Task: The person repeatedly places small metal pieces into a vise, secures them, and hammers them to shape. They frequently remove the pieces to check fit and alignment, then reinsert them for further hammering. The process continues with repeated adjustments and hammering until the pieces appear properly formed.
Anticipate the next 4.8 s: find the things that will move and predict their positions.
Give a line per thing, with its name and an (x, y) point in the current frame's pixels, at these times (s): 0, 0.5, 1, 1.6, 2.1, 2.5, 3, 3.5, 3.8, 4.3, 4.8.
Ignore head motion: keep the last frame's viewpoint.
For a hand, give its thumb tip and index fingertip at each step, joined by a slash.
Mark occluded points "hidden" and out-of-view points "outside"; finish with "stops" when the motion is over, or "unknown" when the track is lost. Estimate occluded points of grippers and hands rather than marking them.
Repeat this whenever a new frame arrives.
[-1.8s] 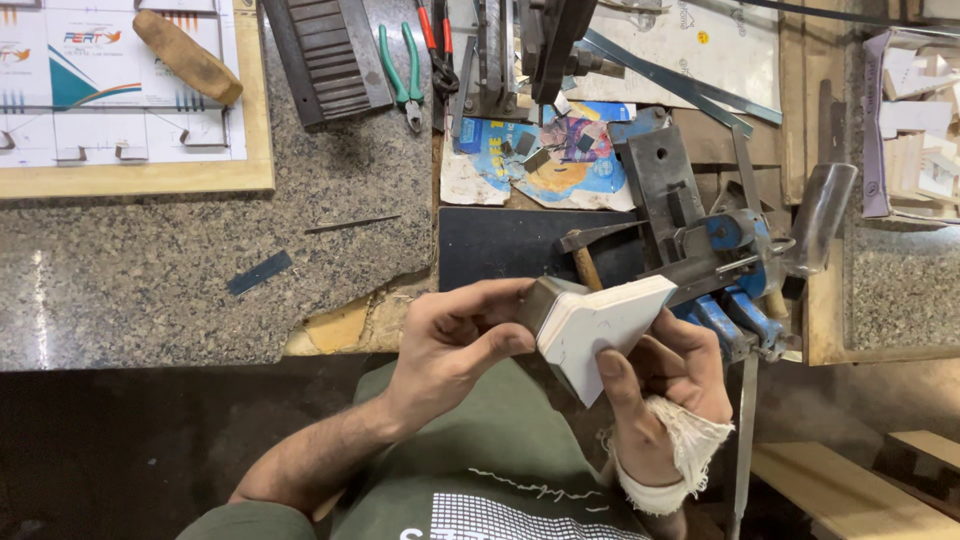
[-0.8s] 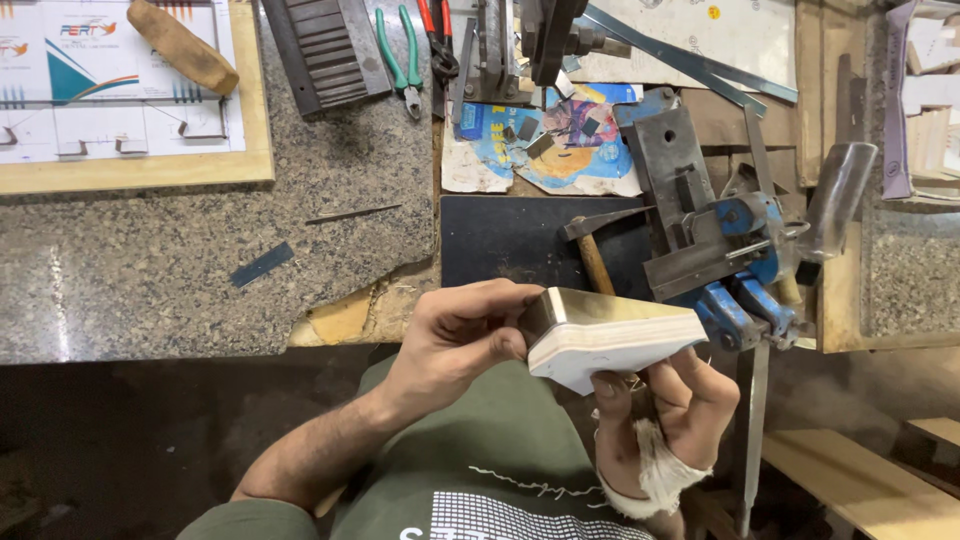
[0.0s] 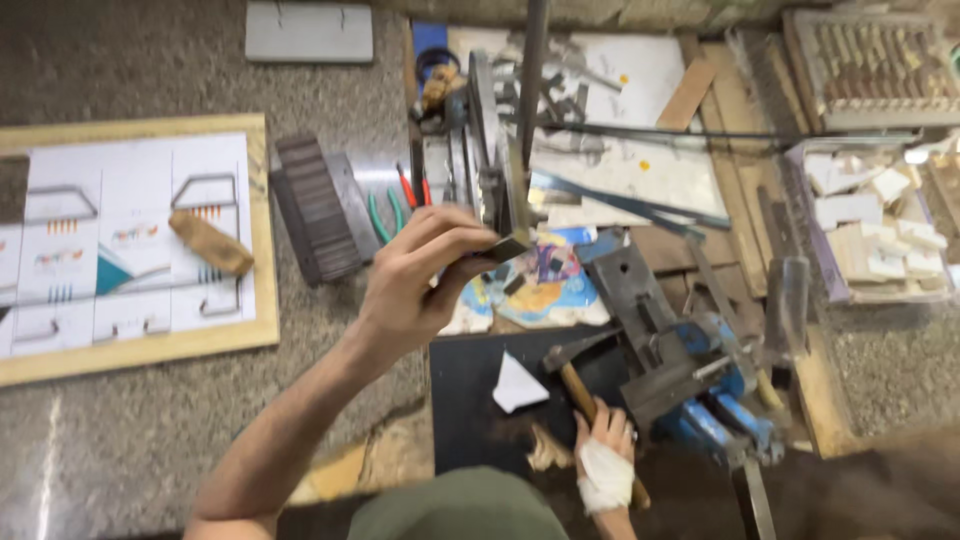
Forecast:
bent steel strip: (511, 240) (541, 103) (538, 101) (523, 99) (533, 119) (482, 257) (479, 336) (529, 395) (532, 407) (534, 419) (540, 396)
white-faced plywood template block: (518, 386) (518, 386) (518, 386) (518, 386) (518, 386) (518, 386) (591, 393) (576, 411) (580, 431) (588, 443) (593, 422)
wooden-handled hammer: (582, 397) (612, 267) (589, 179) (583, 238) (582, 355) (593, 393) stops
left hand: (486, 262)/(491, 239) (532, 105)/(537, 94) (519, 103)/(535, 88) (506, 104)/(519, 87) (492, 148)/(509, 137) (449, 275)/(467, 263) (459, 369)/(471, 354) (506, 436)/(524, 403) (509, 448)/(526, 405) (523, 461)/(536, 411) (528, 438)/(540, 411)
right hand: (579, 415)/(599, 396) (596, 308)/(622, 266) (568, 217)/(575, 197) (559, 211)/(561, 214) (574, 385)/(585, 348) (522, 411)/(549, 371) (601, 423)/(622, 363) (587, 435)/(620, 382) (568, 478)/(631, 416) (548, 487)/(643, 423) (559, 469)/(635, 416)

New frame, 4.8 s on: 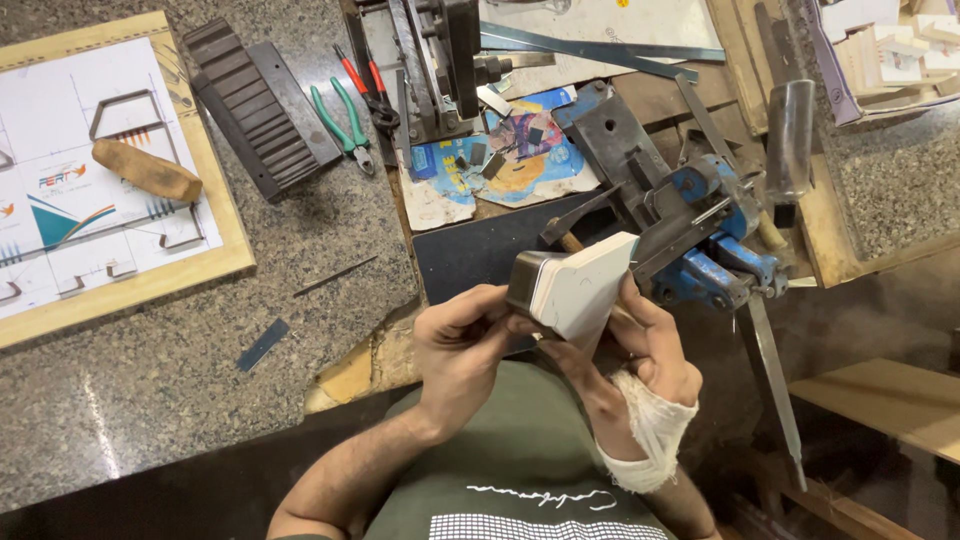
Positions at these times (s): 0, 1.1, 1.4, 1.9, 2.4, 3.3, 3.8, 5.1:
bent steel strip: (525, 276) (529, 217) (612, 181) (640, 129) (616, 131) (616, 150) (613, 144) (395, 243)
white-faced plywood template block: (582, 291) (524, 277) (517, 278) (517, 278) (517, 278) (517, 278) (517, 278) (476, 271)
long steel lever of the blue bender: (777, 386) (777, 386) (777, 386) (738, 397) (723, 402) (734, 404) (733, 393) (767, 384)
left hand: (520, 319)/(527, 290) (523, 247)/(530, 227) (577, 202)/(590, 177) (613, 151)/(621, 142) (601, 151)/(611, 141) (584, 151)/(601, 145) (578, 149)/(598, 144) (381, 288)/(364, 240)
right hand: (554, 342)/(626, 276) (520, 300)/(543, 263) (656, 323)/(673, 304) (774, 461)/(799, 459) (761, 460)/(776, 462) (772, 473)/(787, 468) (769, 462)/(787, 455) (475, 277)/(485, 258)

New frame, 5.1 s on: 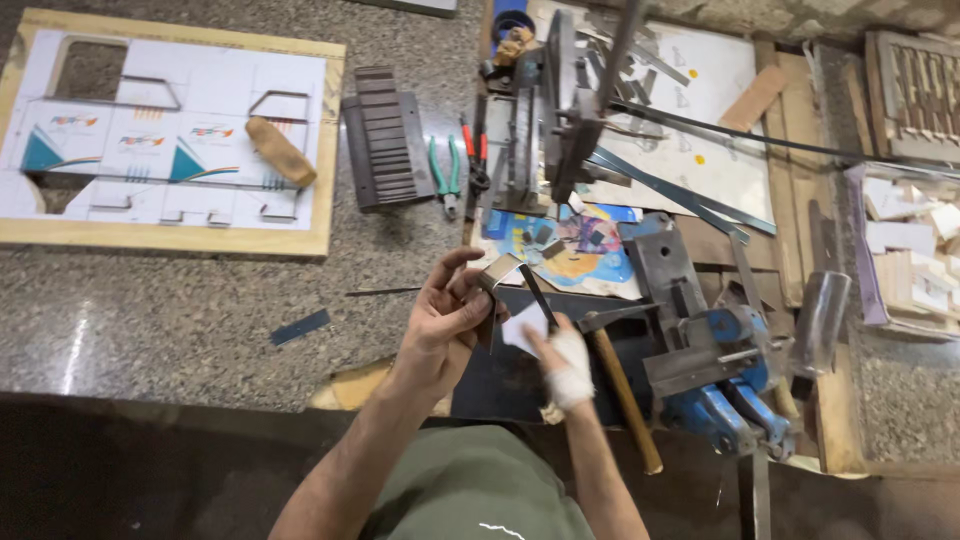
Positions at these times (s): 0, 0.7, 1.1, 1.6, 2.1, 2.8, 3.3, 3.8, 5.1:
bent steel strip: (502, 272) (547, 312) (555, 330) (563, 354) (562, 352) (555, 335) (552, 331) (559, 325) (561, 324)
white-faced plywood template block: (525, 327) (582, 345) (593, 369) (614, 387) (615, 380) (607, 356) (603, 358) (604, 358) (610, 353)
left hand: (480, 302)/(477, 261) (520, 344)/(513, 327) (518, 354)/(517, 350) (527, 385)/(529, 376) (537, 388)/(535, 336) (545, 357)/(545, 321) (540, 355)/(540, 319) (553, 358)/(543, 303) (549, 362)/(554, 326)
right hand: (523, 331)/(535, 319) (588, 364)/(639, 316) (591, 390)/(659, 348) (609, 413)/(676, 365) (615, 411)/(676, 347) (614, 375)/(646, 325) (602, 379)/(646, 323) (607, 381)/(646, 337) (613, 372)/(657, 325)

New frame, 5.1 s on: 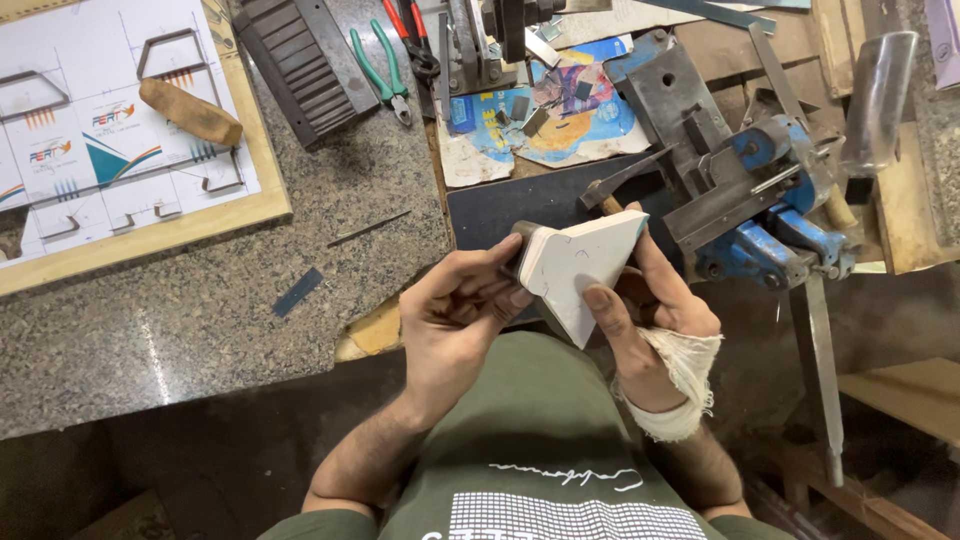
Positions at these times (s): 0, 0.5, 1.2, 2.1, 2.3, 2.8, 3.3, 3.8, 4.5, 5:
bent steel strip: (521, 245) (523, 245) (491, 214) (688, 96) (679, 94) (670, 93) (702, 93) (580, 149) (468, 237) (516, 246)
white-faced plywood template block: (579, 270) (582, 269) (545, 242) (522, 240) (522, 240) (522, 240) (522, 240) (522, 240) (530, 248) (560, 264)
long steel lever of the blue bender: (821, 375) (821, 375) (821, 375) (784, 365) (798, 392) (762, 384) (764, 370) (815, 382) stops
left hand: (519, 293)/(512, 250) (532, 287)/(532, 260) (512, 253)/(506, 213) (673, 126)/(677, 107) (665, 123)/(669, 108) (654, 126)/(660, 111) (685, 114)/(686, 94) (553, 159)/(564, 165) (447, 252)/(457, 236) (506, 290)/(506, 266)
right hand: (591, 288)/(636, 213) (589, 285)/(633, 214) (551, 250)/(578, 215) (807, 454)/(818, 458) (849, 482)/(866, 478) (809, 464)/(830, 457) (790, 445)/(810, 449) (538, 270)/(566, 227) (513, 284)/(541, 212) (524, 300)/(581, 218)

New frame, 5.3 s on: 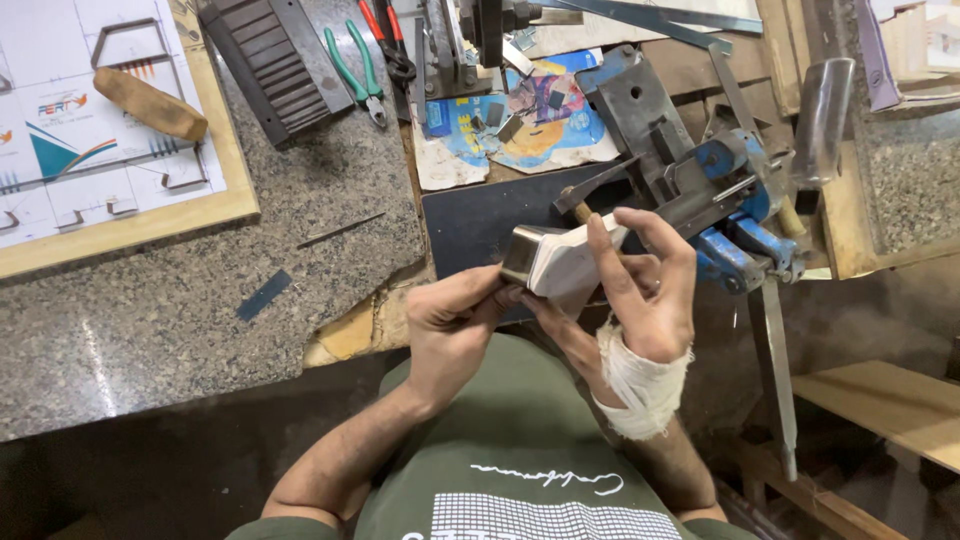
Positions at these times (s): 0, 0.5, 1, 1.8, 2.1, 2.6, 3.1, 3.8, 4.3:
bent steel strip: (522, 252) (526, 254) (540, 255) (546, 252) (539, 254) (516, 235) (474, 208) (568, 160) outside
white-faced plywood template block: (571, 260) (575, 271) (601, 270) (600, 268) (593, 273) (565, 249) (527, 258) stops
wooden-handled hammer: (585, 213) (585, 213) (585, 213) (585, 213) (585, 213) (585, 213) (585, 213) (628, 237) (682, 125)
left hand: (511, 292)/(519, 269) (517, 287)/(525, 256) (530, 293)/(532, 264) (538, 295)/(537, 268) (526, 291)/(524, 272) (516, 266)/(505, 255) (471, 239)/(472, 224) (508, 166)/(534, 159) outside
right hand: (534, 297)/(592, 216) (540, 317)/(604, 226) (560, 313)/(635, 224) (557, 315)/(635, 223) (547, 318)/(626, 223) (527, 283)/(594, 203) (507, 271)/(532, 230) (607, 283)/(616, 263) (607, 219)/(622, 197)

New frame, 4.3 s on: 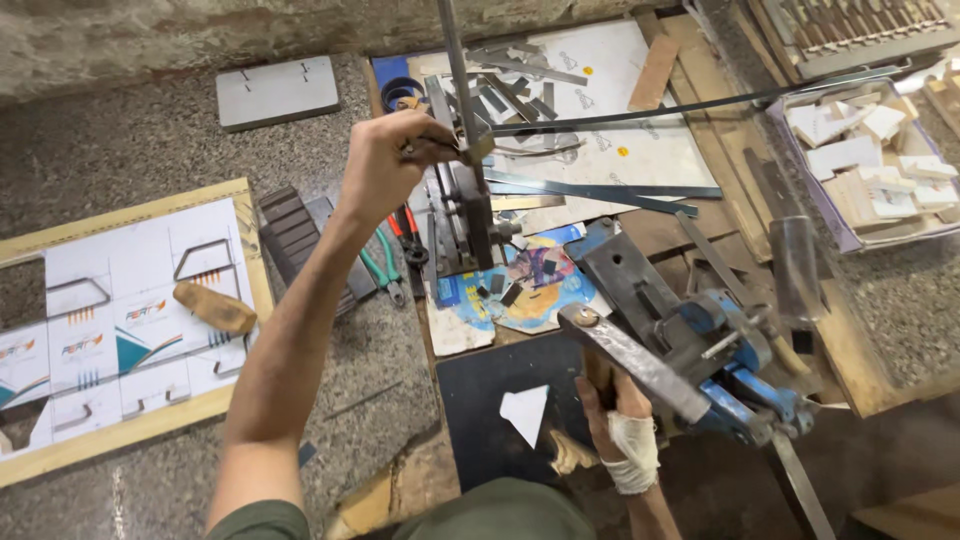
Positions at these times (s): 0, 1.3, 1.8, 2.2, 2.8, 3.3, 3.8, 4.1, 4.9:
bent steel strip: (478, 147) (464, 148) (475, 261) (460, 338) (483, 387) (480, 390) (478, 394) (485, 402) (490, 419)
white-faced plywood template block: (525, 411) (525, 411) (525, 411) (541, 411) (507, 431) (507, 430) (504, 430) (516, 436) (539, 436)
wooden-handled hammer: (600, 353) (474, 215) (544, 370) (539, 483) stops
left hand: (448, 142)/(457, 135) (434, 151)/(444, 140) (454, 298)/(452, 259) (437, 368)/(432, 347) (470, 433)/(462, 420) (468, 434)/(467, 416) (465, 430)/(457, 405) (458, 443)/(460, 426) (473, 463)/(478, 415)
right hand: (582, 379)/(594, 357) (533, 318)/(540, 285) (552, 404)/(565, 360) (530, 430)/(552, 385) (492, 459)/(533, 383) (483, 477)/(532, 375) (476, 480)/(531, 384) (494, 467)/(524, 413) (530, 472)/(536, 437)

